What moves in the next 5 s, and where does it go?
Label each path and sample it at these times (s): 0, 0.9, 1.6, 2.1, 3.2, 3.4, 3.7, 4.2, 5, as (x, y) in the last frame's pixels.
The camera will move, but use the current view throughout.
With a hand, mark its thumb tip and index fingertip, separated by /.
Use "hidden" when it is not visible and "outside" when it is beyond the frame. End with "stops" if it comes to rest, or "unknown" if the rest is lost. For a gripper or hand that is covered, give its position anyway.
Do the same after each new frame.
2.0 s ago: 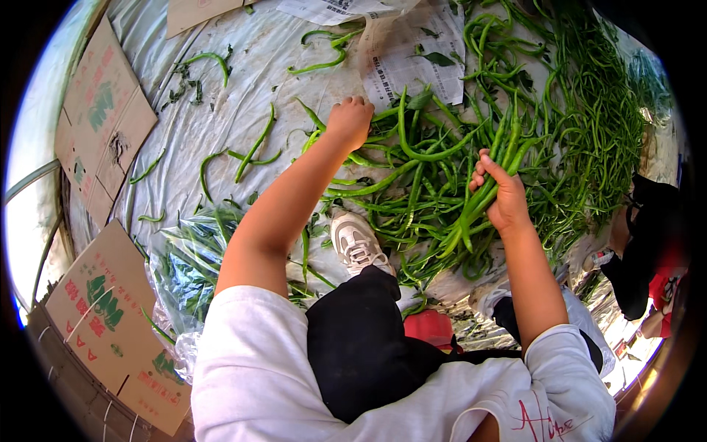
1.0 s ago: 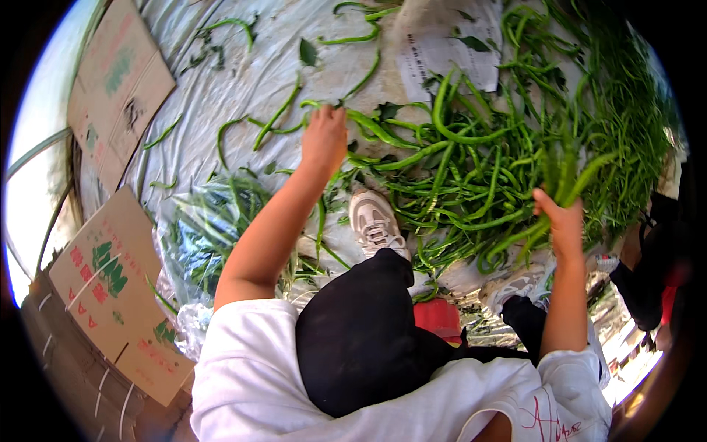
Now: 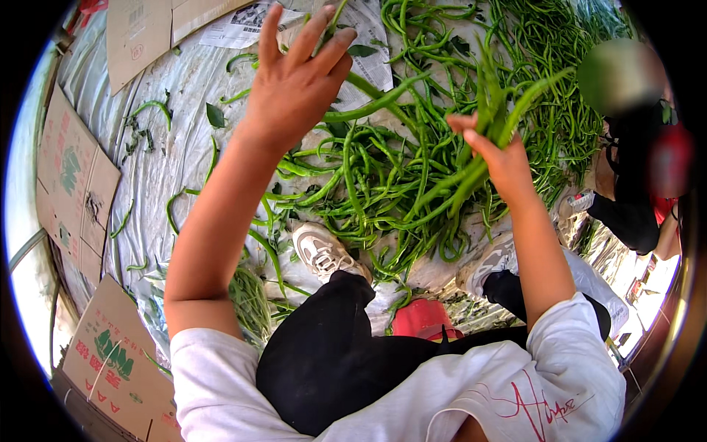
bunch of green peppers: (486, 149) (637, 183) (629, 208) (595, 202) (548, 201) (536, 200) (567, 206) (590, 214) (580, 225)
long green pepper: hidden (581, 182) (606, 226) (569, 208) (636, 176) (514, 274) (176, 441) hidden hidden
long green pepper: hidden hidden hidden hidden hidden hidden hidden (571, 225) (564, 194)
left hand: (333, 68)/(343, 63) (385, 143)/(396, 121) (563, 254)/(559, 241) (555, 167)/(552, 168) (634, 184)/(634, 173) unknown
right hand: (468, 132)/(462, 118) (663, 175)/(659, 157) (651, 213)/(650, 193) (616, 198)/(612, 185) (570, 177)/(563, 172) (555, 182)/(550, 176) (586, 189)/(583, 184) (610, 202)/(606, 198) (586, 235)/(577, 206)

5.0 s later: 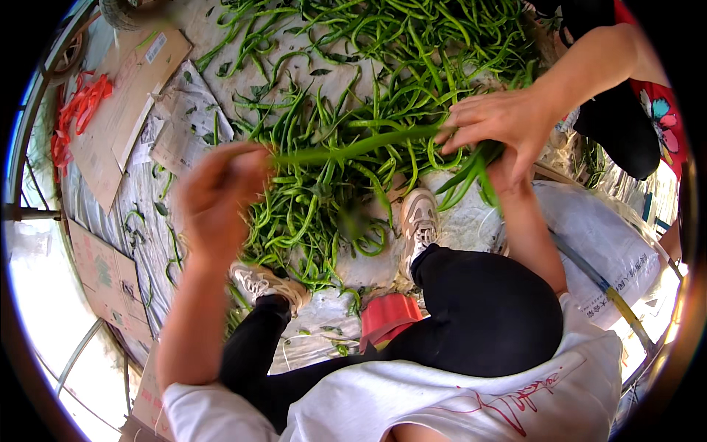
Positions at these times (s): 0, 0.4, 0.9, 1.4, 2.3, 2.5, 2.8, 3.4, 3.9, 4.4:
bunch of green peppers: (477, 157) (516, 134) hidden hidden hidden hidden hidden hidden hidden hidden
bunch of long green peppers: hidden hidden hidden (452, 77) (425, 82) (420, 70) (431, 53) (434, 120) (457, 124) (421, 120)
left hand: (238, 170)/(242, 154) (125, 418)/(128, 411) (171, 407)/(174, 411) (262, 249)/(266, 217) (271, 167)/(284, 144) (261, 148)/(263, 124) (297, 128)/(296, 110) (415, 192)/(403, 185) (321, 127)/(320, 125) (337, 157)/(325, 140)
right hand: (500, 167)/(453, 133) (536, 140)/(511, 118) (433, 107)/(436, 92) (454, 99)/(443, 98) (410, 122)/(412, 120) (448, 100)/(452, 92) (440, 106)/(439, 102) (444, 123)/(444, 108) (437, 125)/(435, 129) (403, 128)/(390, 123)

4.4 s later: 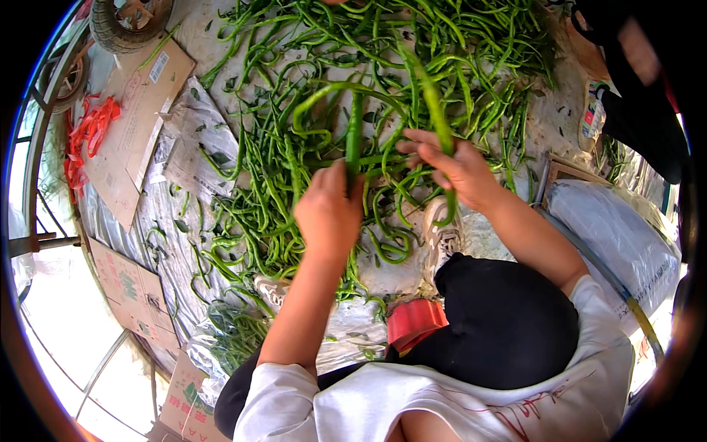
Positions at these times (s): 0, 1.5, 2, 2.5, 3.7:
bunch of long green peppers: (442, 133) (476, 140) (487, 143) (462, 158) (496, 137)
straight dark green pepper: (353, 138) (294, 119) (319, 145) (449, 192) hidden
left hand: (356, 176)/(342, 160) (306, 130)/(298, 112) (247, 120)/(258, 104) (412, 163)/(404, 155) (353, 122)/(355, 103)
right hand: (423, 144)/(409, 136) (457, 147)/(444, 150) (469, 121)/(451, 123) (448, 158)/(436, 152) (481, 123)/(478, 125)

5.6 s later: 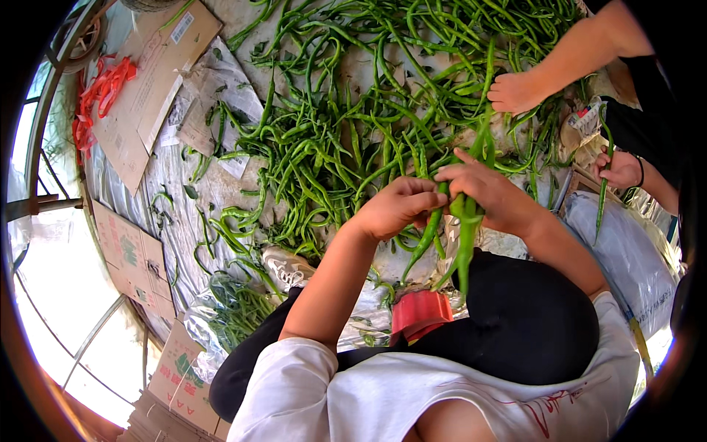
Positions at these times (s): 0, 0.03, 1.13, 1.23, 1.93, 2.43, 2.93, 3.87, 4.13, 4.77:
bunch of long green peppers: (470, 199) (471, 200) (508, 147) (514, 149) (524, 151) (517, 154) (528, 162) (514, 171) (518, 165) (488, 153)
slender dark green pepper: hidden hidden hidden hidden (391, 82) (391, 82) (391, 82) (371, 127) (371, 133) (437, 176)
left hand: (445, 196)/(444, 210) (451, 196)/(447, 211) (386, 82)/(388, 75) (385, 86)/(384, 81) (367, 126)/(370, 125) (436, 118)/(416, 111) (371, 152)/(372, 147) (382, 186)/(374, 182) (390, 159)/(384, 167) (429, 176)/(440, 195)
right hand: (465, 208)/(452, 191) (465, 209)/(454, 190) (491, 156)/(495, 152) (495, 156)/(498, 153) (505, 153)/(507, 147) (499, 154)/(502, 151) (514, 152)/(514, 151) (502, 168)/(504, 165) (502, 167)/(503, 164) (474, 142)/(465, 135)

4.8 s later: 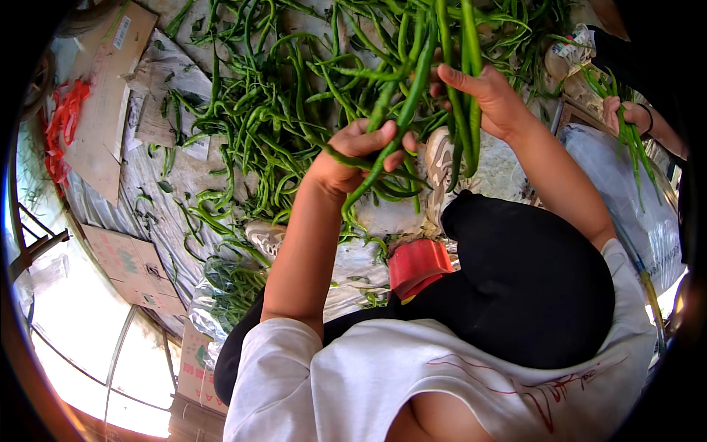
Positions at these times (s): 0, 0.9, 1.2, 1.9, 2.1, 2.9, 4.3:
bunch of long green peppers: (462, 83) (505, 86) (497, 95) (496, 95) (494, 95) (475, 97) hidden
wavy green pepper: hidden hidden hidden (353, 102) (353, 101) (333, 114) hidden
left hand: (392, 118)/(410, 138) (363, 116)/(346, 120) (389, 126)/(371, 138) (360, 138)/(346, 137) (351, 137)/(345, 141) (343, 170)/(356, 172) (330, 128)/(337, 138)
right hand: (442, 72)/(431, 65) (489, 71)/(487, 77) (480, 80)/(478, 84) (476, 83)/(473, 84) (476, 85)/(473, 85) (459, 82)/(448, 81) unknown

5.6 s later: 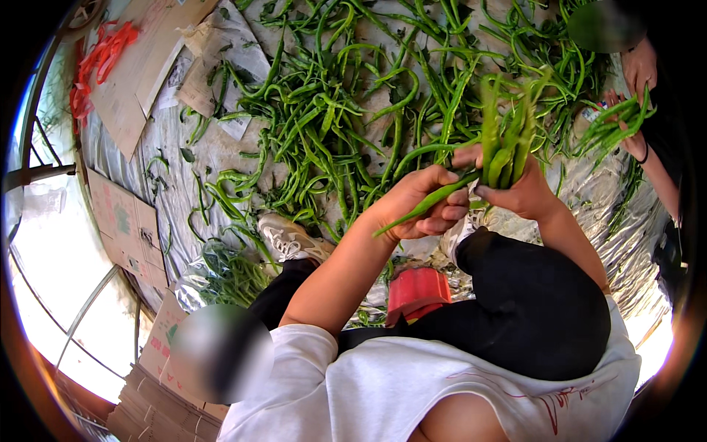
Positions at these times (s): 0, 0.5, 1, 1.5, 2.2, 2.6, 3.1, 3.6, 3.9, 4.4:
bunch of long green peppers: (506, 149) (520, 139) (536, 138) (539, 141) (530, 142) (525, 149) (513, 157) (540, 152) (533, 152) (528, 151)
thick green pepper: hidden hidden hidden (405, 70) (357, 125) (414, 109) (490, 189) hidden hidden hidden
curved green pepper: hidden hidden hidden hidden hidden hidden hidden (342, 118) (330, 122) (376, 104)
left hand: (449, 175)/(449, 199) (344, 117)/(325, 103) (374, 131)/(359, 125) (379, 135)/(379, 131) (361, 122)/(354, 103) (406, 156)/(401, 139) (456, 191)/(481, 173) (342, 135)/(339, 120) (312, 109)/(314, 108) (372, 95)/(384, 105)
right hand: (482, 185)/(478, 153) (502, 160)/(503, 132) (523, 135)/(531, 116) (525, 141)/(533, 120) (525, 140)/(530, 120) (523, 133)/(514, 120) (509, 150)/(495, 136) (532, 154)/(524, 142) (529, 151)/(521, 140) (523, 152)/(516, 139)

